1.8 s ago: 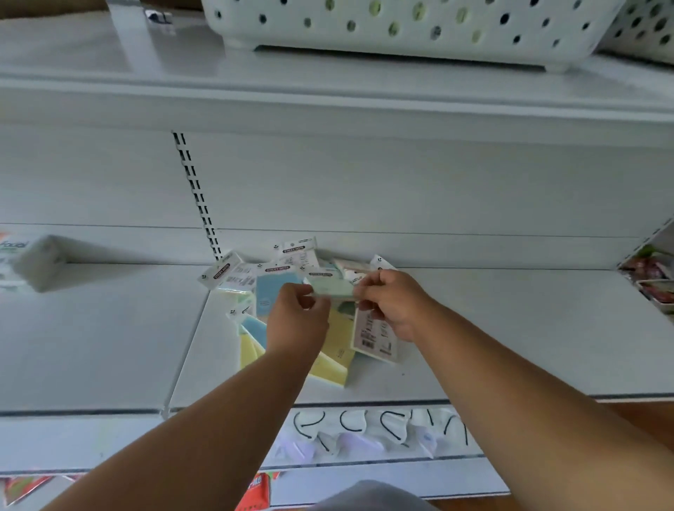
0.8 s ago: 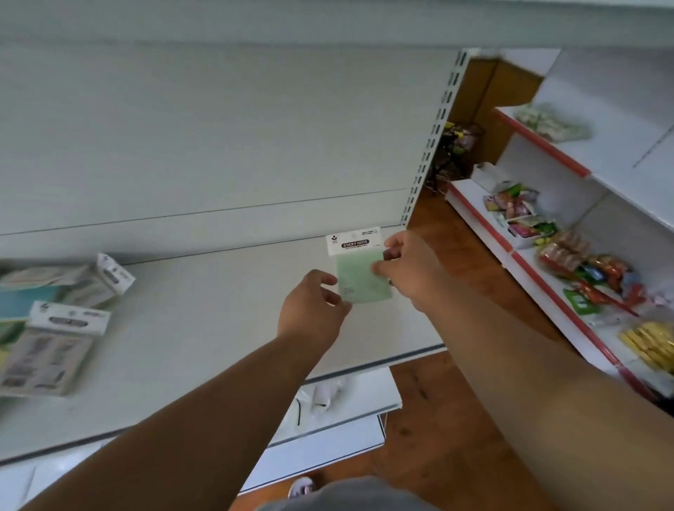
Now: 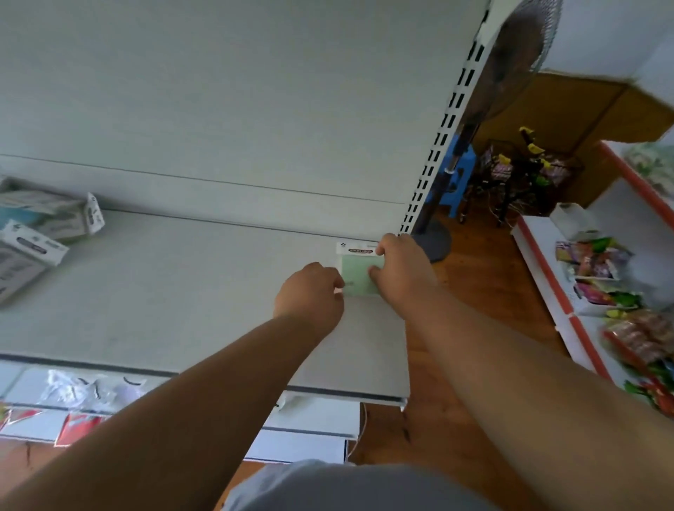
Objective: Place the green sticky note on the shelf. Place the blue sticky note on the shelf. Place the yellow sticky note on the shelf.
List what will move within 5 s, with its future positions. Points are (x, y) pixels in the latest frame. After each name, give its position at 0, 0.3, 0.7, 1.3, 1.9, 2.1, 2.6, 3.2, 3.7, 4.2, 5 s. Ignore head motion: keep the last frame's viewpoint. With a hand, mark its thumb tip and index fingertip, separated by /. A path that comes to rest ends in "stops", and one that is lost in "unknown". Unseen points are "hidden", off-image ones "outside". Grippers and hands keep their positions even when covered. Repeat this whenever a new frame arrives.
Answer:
blue sticky note pack: (16, 266) (16, 266) (16, 266) (13, 246) (186, 274) (243, 272) (266, 260) stops
yellow sticky note pack: outside outside outside outside outside outside outside outside outside (99, 247) hidden
left hand: (335, 289)/(341, 282) (266, 301)/(267, 289) (7, 285)/(9, 268) outside (148, 287)/(144, 299) (212, 278)/(203, 285) (242, 263)/(230, 259) outside outside (78, 267)/(79, 250) (95, 261)/(106, 247)
right hand: (372, 265)/(379, 251) (289, 269)/(297, 260) (62, 272)/(79, 266) (49, 241)/(47, 243) (179, 255)/(204, 245) (259, 261)/(270, 241) (282, 250)/(293, 237) (10, 253)/(22, 255) outside (122, 233)/(137, 231) (121, 235)/(134, 227)

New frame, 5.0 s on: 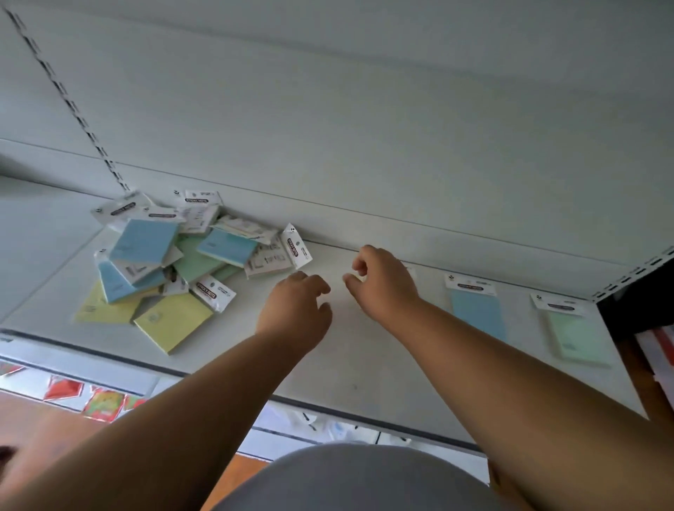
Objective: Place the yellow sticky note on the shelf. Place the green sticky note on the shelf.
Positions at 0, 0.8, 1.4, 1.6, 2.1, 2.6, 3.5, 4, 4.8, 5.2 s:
green sticky note pack: (244, 229) (281, 262) (459, 324) (557, 341) (585, 331) (587, 334) (587, 334) (587, 334) hidden hidden
green sticky note pack: (272, 257) (272, 257) (272, 257) (272, 257) (272, 257) (272, 257) (272, 232) (364, 279) (585, 328) (573, 332)
left hand: (325, 301)/(328, 285) (253, 266)/(255, 240) (434, 348)/(431, 315) (535, 364)/(526, 335) (575, 353)/(570, 337) (500, 343)/(493, 321) (257, 264)/(258, 263) (323, 293)/(330, 305) (579, 346)/(566, 332) (572, 355)/(558, 342)
right hand: (346, 275)/(355, 268) (290, 225)/(282, 221) (483, 313)/(487, 301) (581, 325)/(585, 312) (608, 323)/(607, 310) (509, 307)/(516, 304) (281, 221)/(263, 219) (385, 259)/(390, 284) (612, 311)/(627, 321) (597, 311)/(619, 312)

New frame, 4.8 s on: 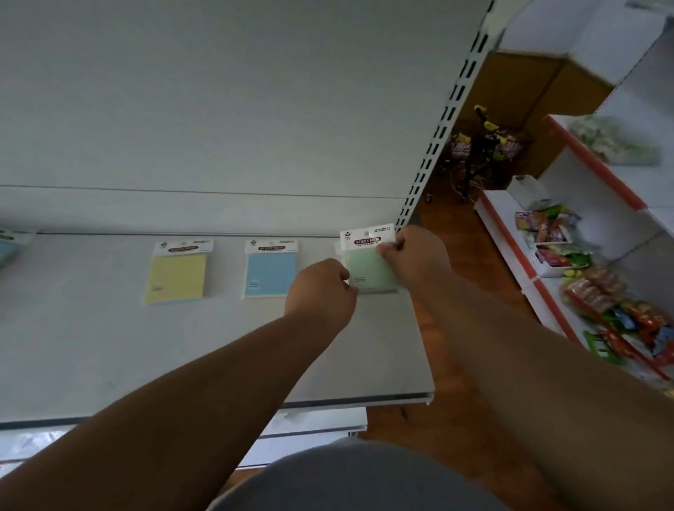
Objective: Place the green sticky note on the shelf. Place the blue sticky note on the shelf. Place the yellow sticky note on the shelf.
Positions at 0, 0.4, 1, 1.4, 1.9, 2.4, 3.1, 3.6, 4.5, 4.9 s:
green sticky note pack: (370, 263) (356, 270) (363, 271) stops
blue sticky note pack: (5, 249) (5, 249) (5, 249) outside (48, 287) (253, 270) (237, 272) stops
yellow sticky note pack: outside outside outside outside outside outside outside outside (50, 309) (174, 265)
left hand: (350, 282)/(344, 272) (340, 292)/(332, 283) (17, 314)/(20, 305) outside outside/(1, 288) (223, 290)/(223, 264) (229, 294)/(225, 275) outside outside (136, 288)/(140, 278)
right hand: (382, 243)/(395, 249) (363, 245)/(379, 242) (52, 265)/(73, 265) outside (57, 283)/(59, 278) (280, 254)/(286, 256) (255, 253)/(273, 228) outside (46, 293)/(46, 280) (187, 253)/(197, 243)

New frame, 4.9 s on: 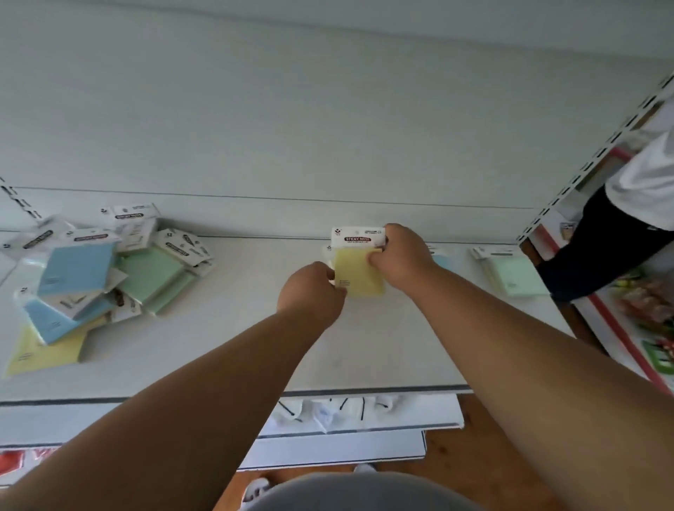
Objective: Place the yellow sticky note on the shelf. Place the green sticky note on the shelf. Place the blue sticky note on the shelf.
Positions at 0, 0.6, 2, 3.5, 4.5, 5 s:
yellow sticky note pack: (358, 267) (342, 273) hidden (351, 274) stops
green sticky note pack: (150, 273) (150, 273) (311, 273) (516, 274) stops
blue sticky note pack: (78, 269) (78, 269) (78, 269) (78, 269) (95, 257) (289, 267)
left hand: (339, 285)/(333, 277) (314, 284)/(306, 276) (288, 290)/(288, 288) (403, 304)/(396, 295) (59, 279)/(62, 273) (259, 278)/(254, 281)
right hand: (373, 256)/(377, 248) (350, 251)/(363, 235) (327, 260)/(333, 263) (414, 254)/(424, 260) (105, 249)/(115, 251) (303, 268)/(303, 266)

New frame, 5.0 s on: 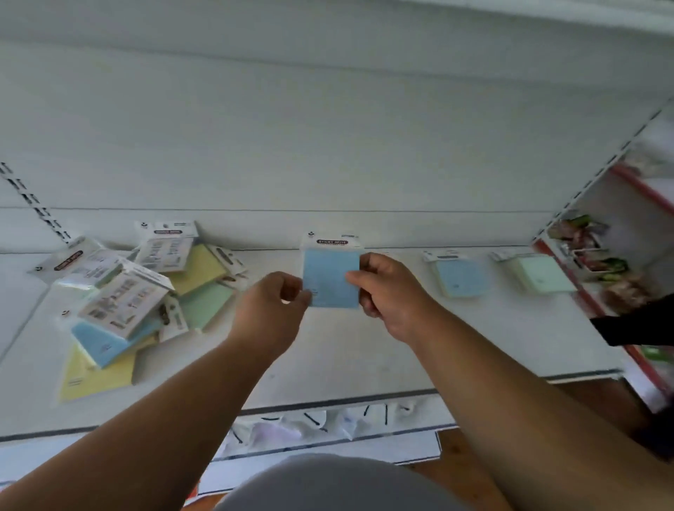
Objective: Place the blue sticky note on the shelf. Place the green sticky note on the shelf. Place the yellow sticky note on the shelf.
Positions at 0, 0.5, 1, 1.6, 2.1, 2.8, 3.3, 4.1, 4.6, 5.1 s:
blue sticky note pack: (331, 276) (476, 317) (485, 335) (486, 328) stops
green sticky note pack: (124, 300) (124, 300) (124, 300) (124, 300) (109, 290) (387, 296) (558, 266) (541, 269) stops
left hand: (306, 289)/(301, 292) (460, 327)/(448, 336) (467, 340)/(451, 344) (210, 334)/(205, 339) (121, 324)/(99, 304) (357, 309)/(362, 319) (545, 270)/(526, 262) (458, 292)/(454, 288) (190, 329)/(189, 322) (178, 324)/(180, 304)
right hand: (348, 277)/(349, 275) (482, 303)/(498, 313) (487, 320)/(495, 312) (214, 318)/(232, 319) (147, 273)/(143, 280) (401, 275)/(405, 277) (569, 249)/(568, 255) (480, 250)/(487, 257) (209, 296)/(217, 299) (210, 267)/(206, 266)

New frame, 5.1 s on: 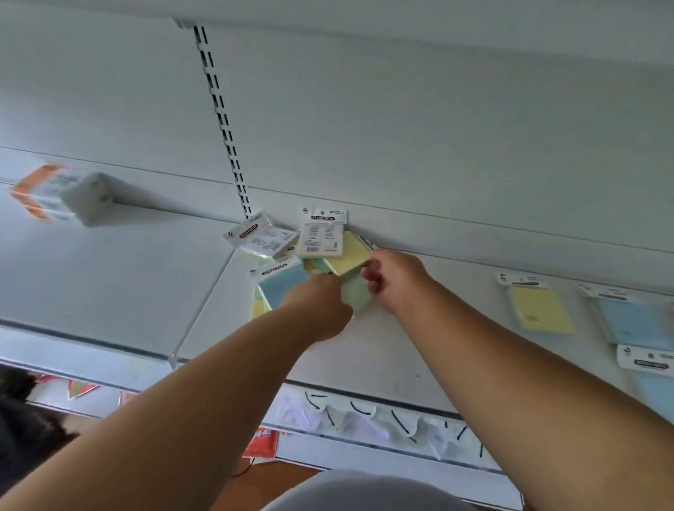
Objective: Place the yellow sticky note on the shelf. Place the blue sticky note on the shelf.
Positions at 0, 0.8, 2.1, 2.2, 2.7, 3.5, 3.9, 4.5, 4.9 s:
yellow sticky note pack: (350, 253) (394, 279) (545, 305) (537, 303) (550, 306) stops
blue sticky note pack: (282, 284) (282, 284) (282, 284) (282, 284) (282, 284) (369, 271) (547, 354) outside outside
left hand: (344, 307)/(340, 288) (373, 286)/(364, 277) (537, 331)/(524, 303) (531, 335)/(516, 302) (361, 314)/(368, 303) (353, 305)/(361, 300) (504, 352)/(504, 368) (657, 400)/(629, 382) (572, 372)/(557, 362)
right hand: (369, 260)/(366, 258) (415, 285)/(421, 286) (557, 297)/(572, 293) (557, 295)/(575, 294) (377, 295)/(383, 289) (387, 283)/(395, 285) (558, 339)/(567, 342) outside (589, 344)/(605, 351)

